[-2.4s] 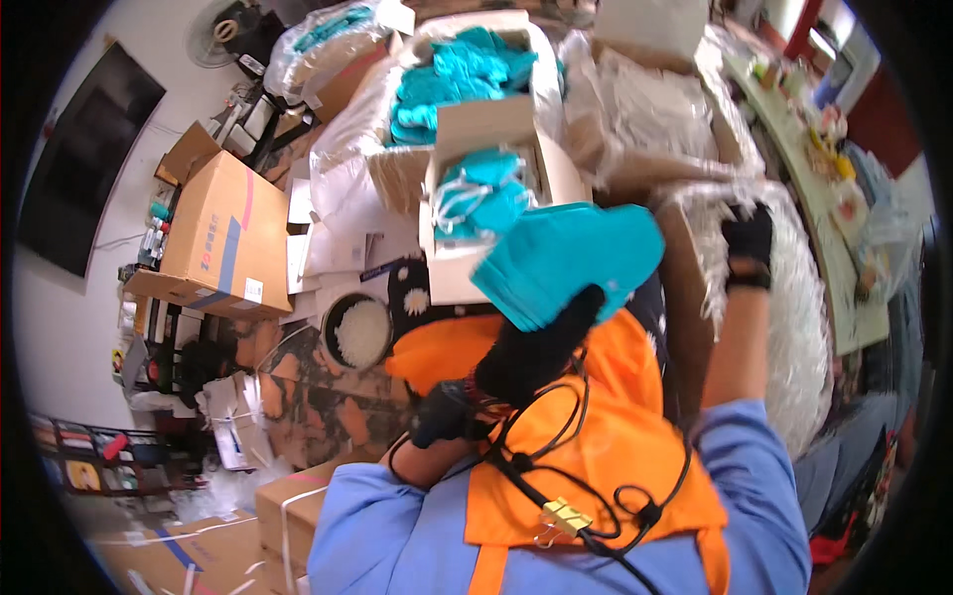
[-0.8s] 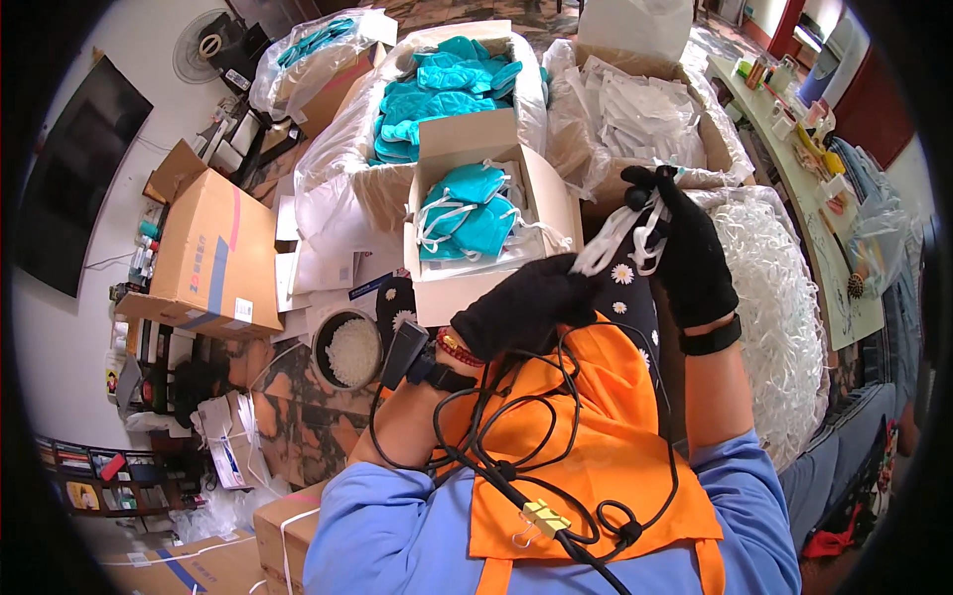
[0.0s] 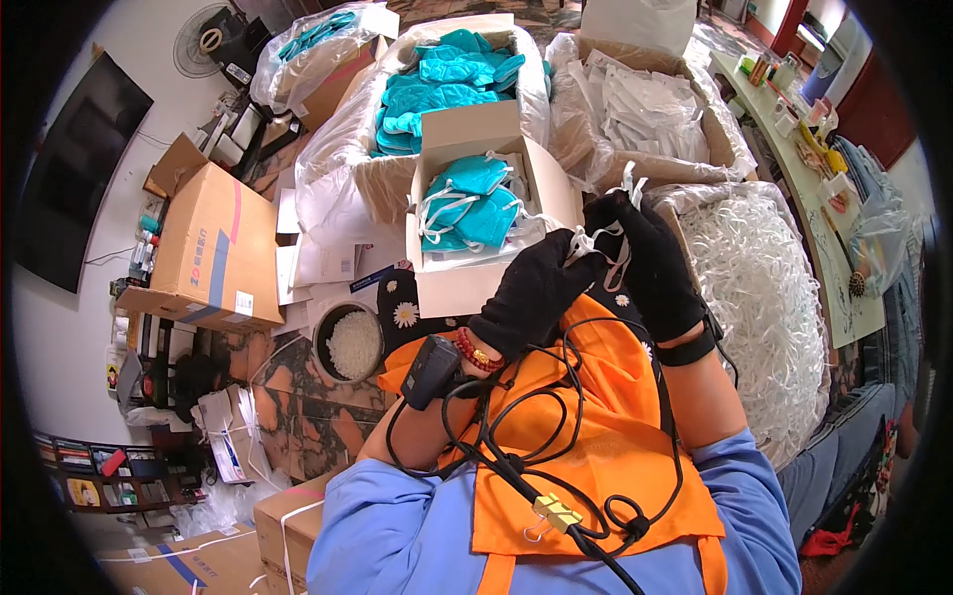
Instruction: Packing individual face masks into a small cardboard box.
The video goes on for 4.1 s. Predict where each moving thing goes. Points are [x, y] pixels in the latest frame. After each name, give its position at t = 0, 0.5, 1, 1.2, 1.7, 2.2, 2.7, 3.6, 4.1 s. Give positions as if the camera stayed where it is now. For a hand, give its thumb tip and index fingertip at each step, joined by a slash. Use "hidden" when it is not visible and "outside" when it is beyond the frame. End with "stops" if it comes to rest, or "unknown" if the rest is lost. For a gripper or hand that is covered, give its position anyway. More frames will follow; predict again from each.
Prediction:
bunch of white elastic straps: [610, 232] [615, 232] [610, 244] [611, 247] [601, 248] [613, 247] [601, 245] [607, 261] [607, 271]
left hand: [598, 276]/[587, 255] [589, 282]/[601, 274] [606, 264]/[600, 257] [607, 269]/[590, 254] [599, 267]/[610, 243] [591, 276]/[598, 269] [601, 282]/[612, 261] [613, 284]/[608, 303] [606, 299]/[599, 302]
right hand: [632, 198]/[600, 209] [657, 192]/[624, 194] [633, 220]/[613, 215] [629, 223]/[604, 223] [630, 235]/[608, 225] [639, 235]/[629, 207] [640, 214]/[616, 217] [641, 226]/[625, 219] [675, 233]/[687, 184]

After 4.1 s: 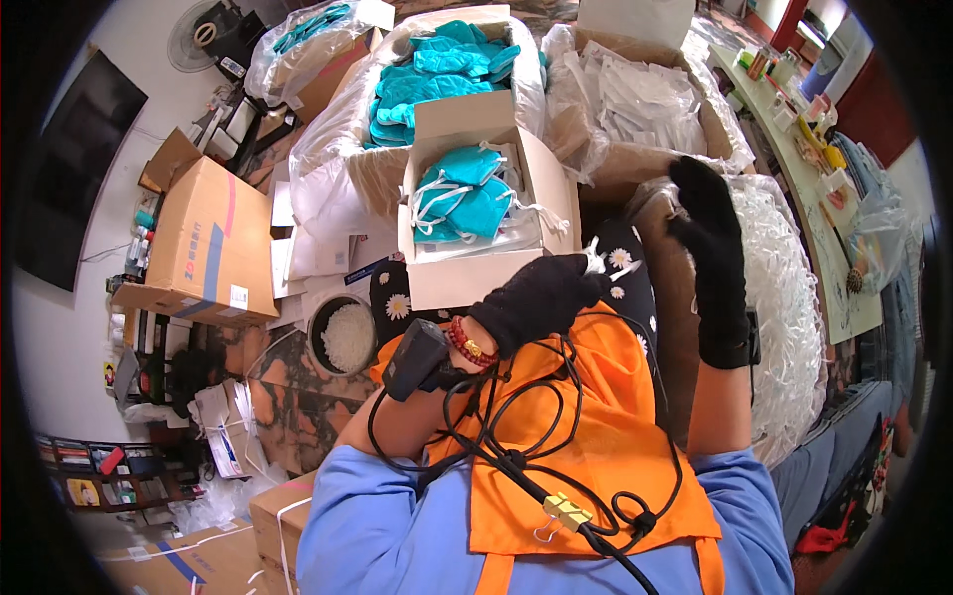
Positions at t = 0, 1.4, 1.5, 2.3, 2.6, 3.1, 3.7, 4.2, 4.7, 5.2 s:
bunch of white elastic straps: [600, 262] [572, 305] [573, 302] [593, 316] [660, 503] [577, 481] [535, 313] [558, 419] [550, 351] [531, 301]
left hand: [599, 290]/[592, 293] [587, 337]/[587, 325] [587, 335]/[587, 323] [581, 339]/[588, 343] [560, 479]/[561, 465] [518, 507]/[510, 488] [546, 344]/[559, 324] [502, 457]/[484, 440] [523, 378]/[534, 361] [512, 338]/[519, 311]
right hand: [669, 222]/[681, 173] [584, 299]/[558, 291] [584, 299]/[559, 291] [619, 301]/[593, 296] [685, 436]/[640, 435] [636, 380]/[612, 381] [547, 265]/[528, 295] [659, 343]/[638, 385] [533, 301]/[531, 275] [517, 263]/[514, 304]

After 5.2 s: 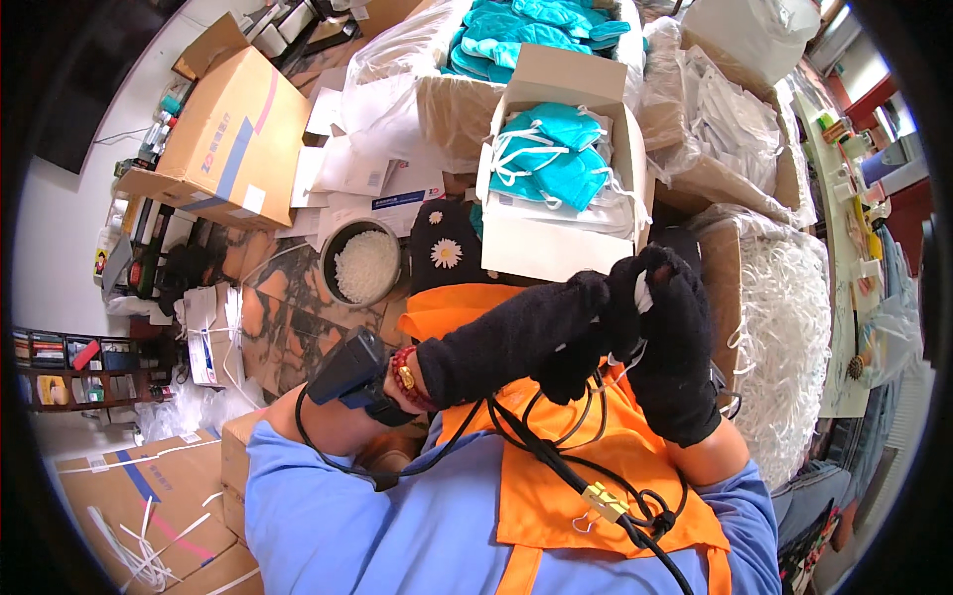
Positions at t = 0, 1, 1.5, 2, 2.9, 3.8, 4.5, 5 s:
bunch of white elastic straps: [640, 305] [653, 330] [652, 388] hidden hidden hidden hidden hidden
stack of teal face masks: [573, 177] [573, 177] [573, 177] [573, 177] [573, 177] [569, 155] [588, 121] [583, 141]
bunch of white elastic straps: hidden hidden hidden hidden hidden hidden [587, 205] [606, 223]
left hand: [602, 334]/[611, 306] [590, 346]/[622, 308] [565, 406]/[552, 406] [367, 260]/[370, 249] [505, 154]/[498, 136] [572, 135]/[571, 122] [582, 145]/[581, 132] [601, 171]/[598, 195]
right hand: [656, 265]/[628, 304] [719, 246]/[684, 291] [759, 326]/[727, 333] [807, 279]/[800, 262] [821, 315]/[829, 300] [606, 156]/[608, 130] [622, 156]/[617, 142] [625, 189]/[608, 190]

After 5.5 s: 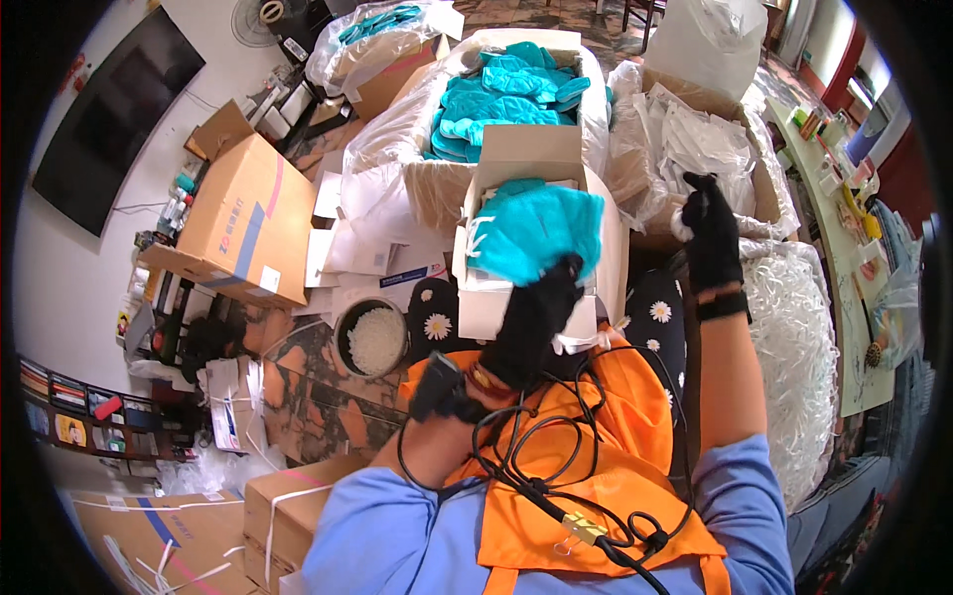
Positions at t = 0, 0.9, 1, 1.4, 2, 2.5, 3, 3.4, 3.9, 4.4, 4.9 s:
stack of teal face masks: [542, 232] [581, 220] [582, 221] [589, 260] [596, 223] [530, 189] [526, 202] [525, 216] [539, 238] [503, 212] [526, 62]
bunch of white elastic straps: [565, 295] [562, 321] [557, 317] [535, 318] [572, 308] [614, 239] [572, 268] [560, 281] [584, 282] [715, 248] [632, 283]
left hand: [583, 279]/[585, 273] [544, 277]/[554, 257] [546, 281]/[551, 254] [528, 253]/[532, 241] [578, 294]/[562, 225] [509, 219]/[521, 225] [542, 247]/[541, 240] [528, 264]/[541, 250] [557, 268]/[557, 271] [500, 232]/[506, 260] [554, 67]/[576, 83]
right hand: [691, 198]/[680, 182] [570, 243]/[567, 249] [568, 245]/[565, 249] [552, 307]/[551, 288] [571, 258]/[566, 252] [599, 251]/[600, 240] [579, 247]/[567, 242] [557, 274]/[552, 262] [591, 287]/[581, 252] [730, 227]/[730, 215] [640, 254]/[631, 247]

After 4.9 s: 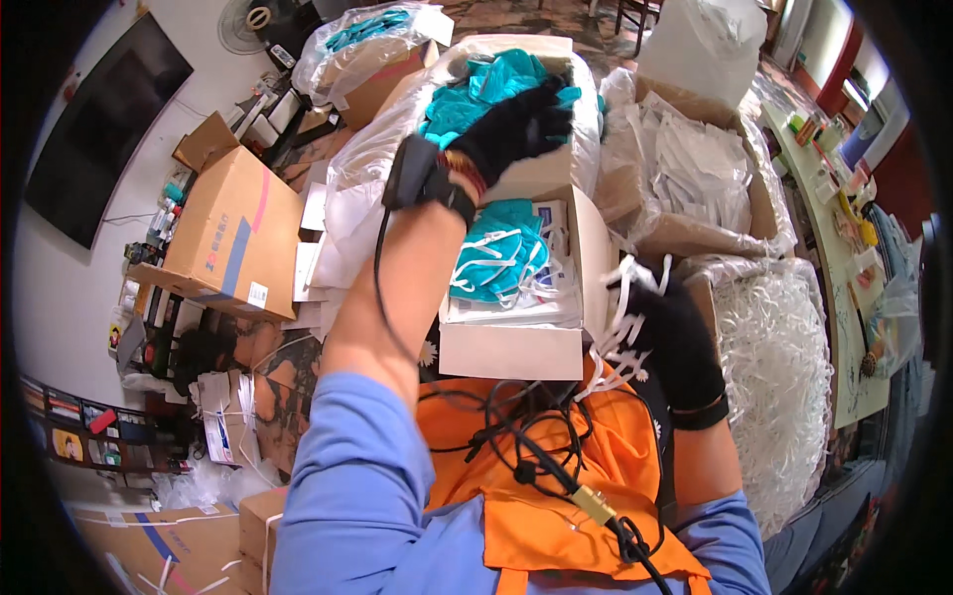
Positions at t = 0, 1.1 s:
bunch of white elastic straps: [621, 324] [651, 298]
left hand: [544, 83]/[568, 99] [662, 361]/[669, 257]
right hand: [631, 294]/[622, 285] [661, 245]/[641, 230]

